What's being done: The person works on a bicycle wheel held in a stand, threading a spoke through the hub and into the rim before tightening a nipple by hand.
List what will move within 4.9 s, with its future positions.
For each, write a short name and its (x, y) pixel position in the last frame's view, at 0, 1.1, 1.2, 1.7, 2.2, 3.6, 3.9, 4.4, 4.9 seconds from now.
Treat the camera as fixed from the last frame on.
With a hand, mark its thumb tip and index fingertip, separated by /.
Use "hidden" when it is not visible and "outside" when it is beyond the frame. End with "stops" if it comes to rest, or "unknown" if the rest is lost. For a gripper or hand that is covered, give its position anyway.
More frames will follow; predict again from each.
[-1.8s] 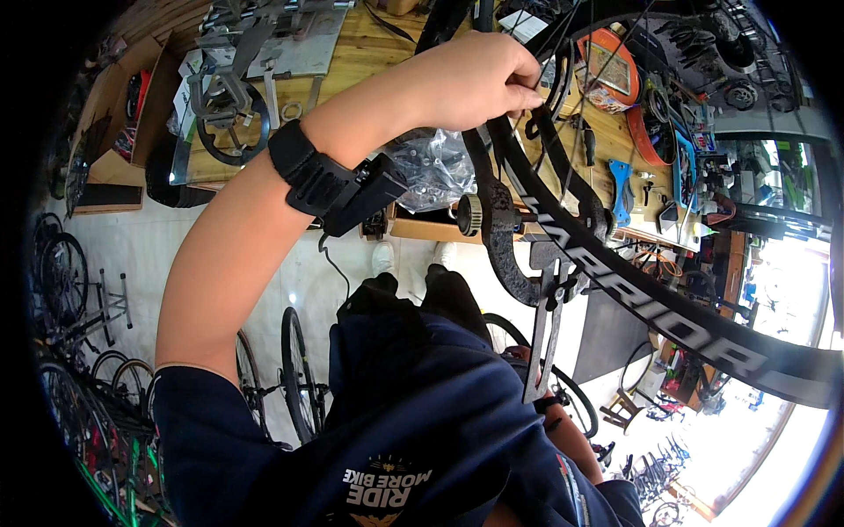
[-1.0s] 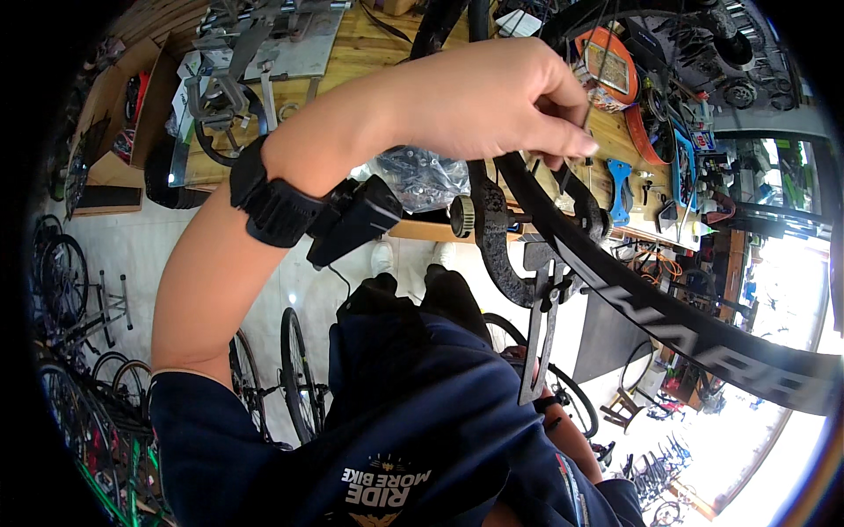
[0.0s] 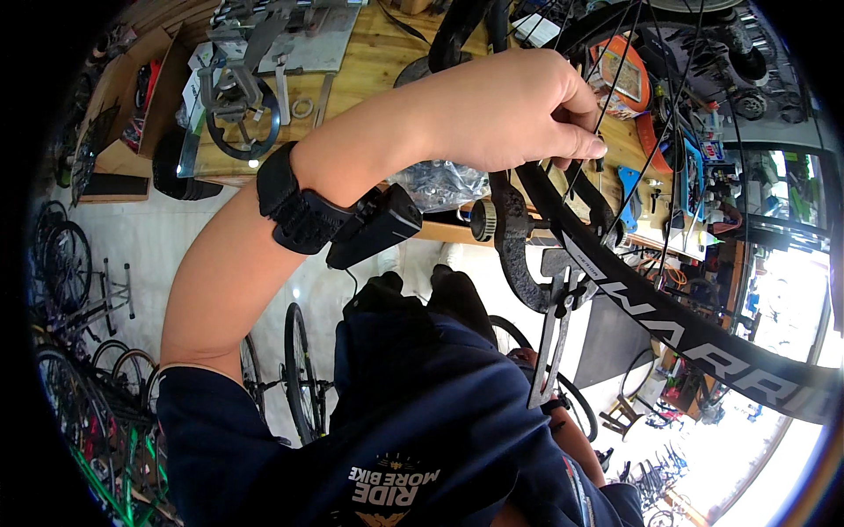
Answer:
black WARRIOR bicycle wheel: (686, 171) (724, 118) (741, 106) (724, 55) (710, 63) (725, 50) (723, 52) (731, 62) (731, 71)
red spoke wrench: hidden (635, 313) (677, 306) (618, 179) (588, 187) (573, 162) (570, 162) (635, 213) (572, 169)
left hand: (595, 156)/(568, 154) (592, 145)/(575, 119) (614, 120)/(572, 37) (606, 107)/(555, 54) (609, 106)/(565, 64) (609, 111)/(563, 66) (615, 112)/(558, 54) (678, 139)/(583, 86) (632, 117)/(558, 52)
right hand: (510, 358)/(512, 355) (634, 324)/(631, 321) (669, 305)/(662, 307) (617, 210)/(623, 167) (599, 204)/(573, 155) (579, 167)/(546, 147) (583, 169)/(548, 149) (653, 209)/(606, 190) (570, 170)/(563, 165)

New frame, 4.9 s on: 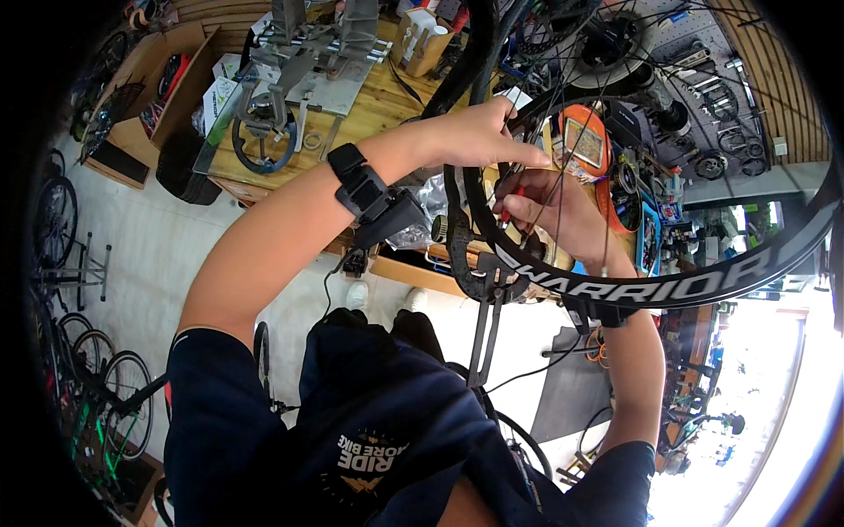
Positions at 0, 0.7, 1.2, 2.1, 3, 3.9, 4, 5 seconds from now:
black WARRIOR bicycle wheel: (640, 125) (639, 126) (644, 130) (650, 141) (644, 134) (639, 167) (632, 167) (579, 172)
red spoke wrench: (509, 204) (569, 218) (601, 249) (556, 331) (543, 341) (535, 340) (534, 340) (513, 351)
left hand: (551, 166)/(513, 123) (584, 176)/(531, 156) (531, 156)/(504, 110) (565, 194)/(533, 140) (537, 114)/(521, 122) (574, 136)/(557, 136) (557, 140)/(543, 135) (539, 144)/(529, 126)
right hand: (506, 203)/(505, 203) (581, 184)/(563, 190) (623, 231)/(604, 237) (574, 322)/(563, 326) (562, 330)/(552, 334) (555, 330)/(544, 334) (554, 331)/(542, 335) (531, 342)/(521, 347)

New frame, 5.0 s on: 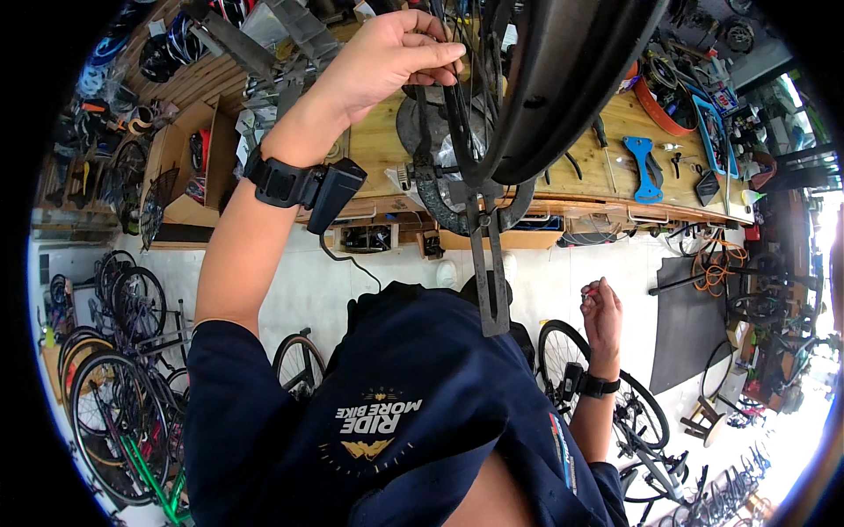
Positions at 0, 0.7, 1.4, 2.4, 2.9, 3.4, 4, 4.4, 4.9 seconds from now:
black WARRIOR bicycle wheel: (534, 59) (563, 30) (586, 32) (548, 27) (524, 33) (539, 25) (551, 3) outside outside
red spoke wrench: (587, 294) (581, 300) (578, 304) (585, 301) (583, 296) (581, 298) (632, 237) (522, 129) (496, 118)
left hand: (465, 53)/(453, 42) (460, 43)/(453, 44) (457, 55)/(447, 54) (468, 47)/(461, 49) outside (486, 12)/(488, 22) (484, 47)/(452, 38) (499, 65)/(472, 79) (495, 66)/(464, 82)
right hand: (604, 280)/(594, 287) (597, 289)/(587, 296) (593, 293)/(583, 299) (603, 285)/(592, 293) (596, 283)/(586, 290) (596, 285)/(584, 292) (643, 224)/(630, 216) (525, 108)/(518, 100) (495, 116)/(489, 109)

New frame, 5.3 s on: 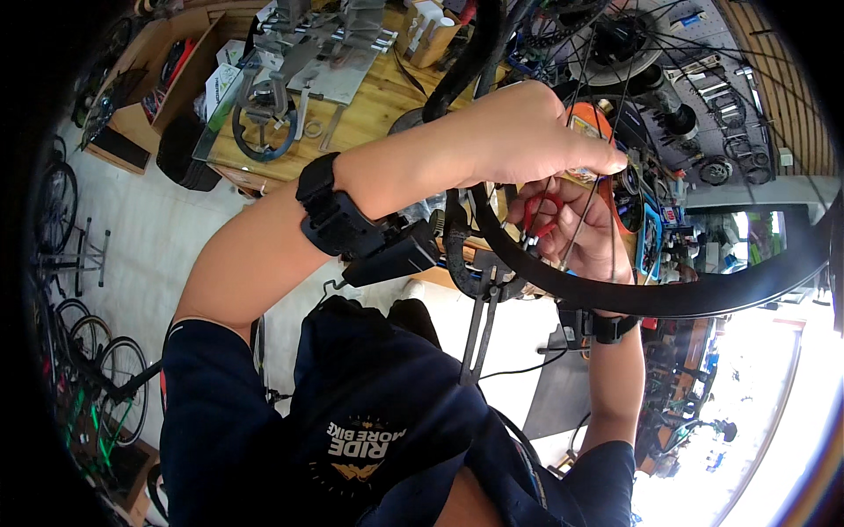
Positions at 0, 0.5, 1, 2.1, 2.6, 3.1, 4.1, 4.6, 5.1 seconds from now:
red spoke wrench: (539, 216) (536, 218) (524, 217) (554, 225) (535, 220) (523, 206) (523, 208) (518, 196) (575, 153)
left hand: (616, 172)/(555, 173) (616, 170)/(552, 175) (589, 169)/(535, 165) (543, 167)/(515, 146) (532, 157)/(509, 135) (534, 160)/(509, 140) (543, 166)/(512, 148) stops
right hand: (561, 202)/(527, 184) (547, 210)/(519, 195) (528, 200)/(529, 201) (577, 214)/(560, 200) (555, 211)/(540, 193) (538, 195)/(527, 179) (524, 200)/(508, 188) (499, 199)/(510, 204) (586, 150)/(580, 152)

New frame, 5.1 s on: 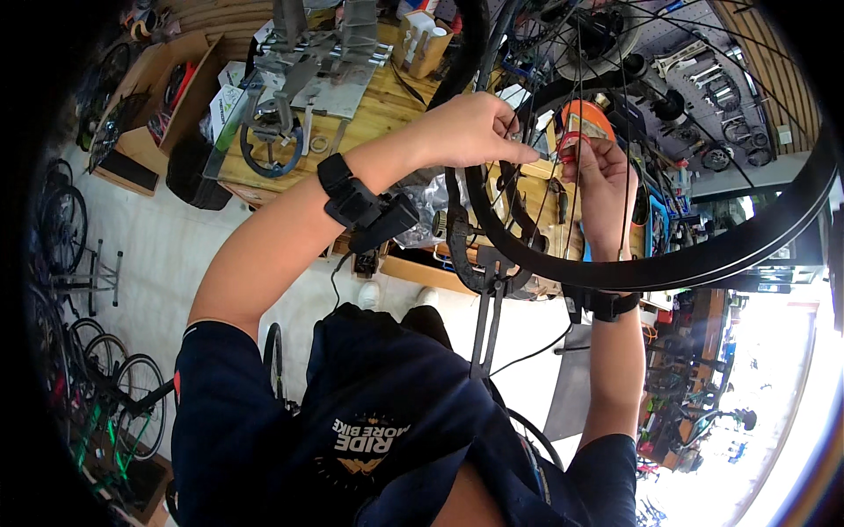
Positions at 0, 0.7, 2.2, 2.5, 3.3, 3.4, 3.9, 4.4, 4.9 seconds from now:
black WARRIOR bicycle wheel: (633, 112) (638, 123) (636, 117) (634, 125) (632, 124) (633, 124) (628, 122) (628, 123) (628, 137)
red spoke wrench: (568, 148) (579, 210) (574, 232) (572, 235) (566, 240) (567, 240) (562, 239) (566, 219) (529, 202)
left hand: (533, 162)/(506, 146) (520, 152)/(493, 123) (680, 74)/(667, 102) (625, 130)/(602, 138) (643, 122)/(620, 131) (682, 81)/(672, 101) (561, 149)/(540, 149) (539, 151)/(518, 134) (539, 171)/(501, 108)
right hand: (579, 144)/(573, 147) (592, 203)/(587, 205) (588, 225)/(584, 227) (584, 229)/(580, 231) (578, 234)/(573, 237) (578, 236)/(573, 237) (573, 235)/(570, 235) (579, 219)/(576, 211) (540, 196)/(534, 189)

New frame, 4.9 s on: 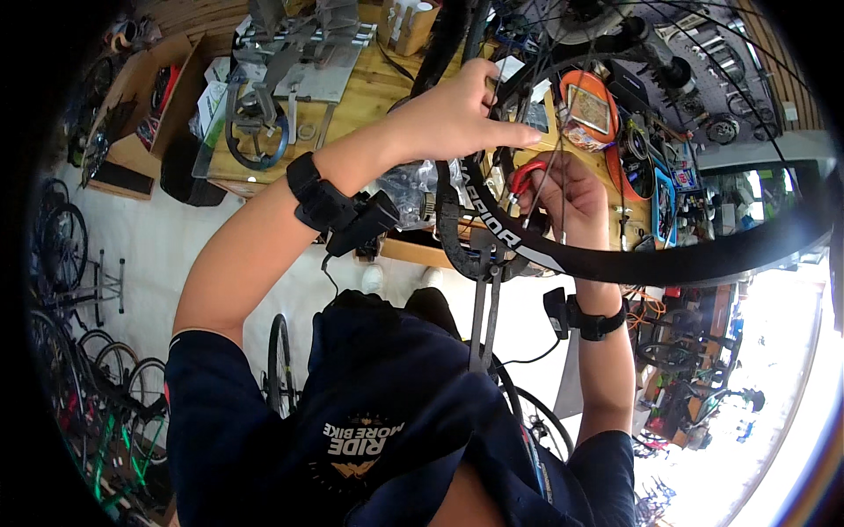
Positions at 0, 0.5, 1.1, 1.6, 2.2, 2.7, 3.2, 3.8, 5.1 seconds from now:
black WARRIOR bicycle wheel: (633, 105) (619, 102) (566, 99) (559, 85) (606, 107) (472, 8) outside (497, 38) outside
red spoke wrench: (526, 178) (525, 173) (498, 182) (503, 179) (510, 176) (501, 169) (490, 163) (508, 206) (495, 150)
left hand: (536, 144)/(491, 78) (524, 135)/(501, 103) (512, 134)/(495, 103) (519, 135)/(513, 105) (528, 142)/(498, 102) (504, 118)/(491, 99) (502, 122)/(497, 100) (512, 133)/(503, 111) (470, 106)/(468, 89)
right hand: (538, 171)/(532, 164) (534, 172)/(528, 164) (517, 181)/(511, 171) (522, 172)/(511, 162) (510, 185)/(496, 157) (502, 172)/(487, 171) (486, 172)/(474, 180) (486, 179)/(479, 181) (482, 159)/(480, 154)

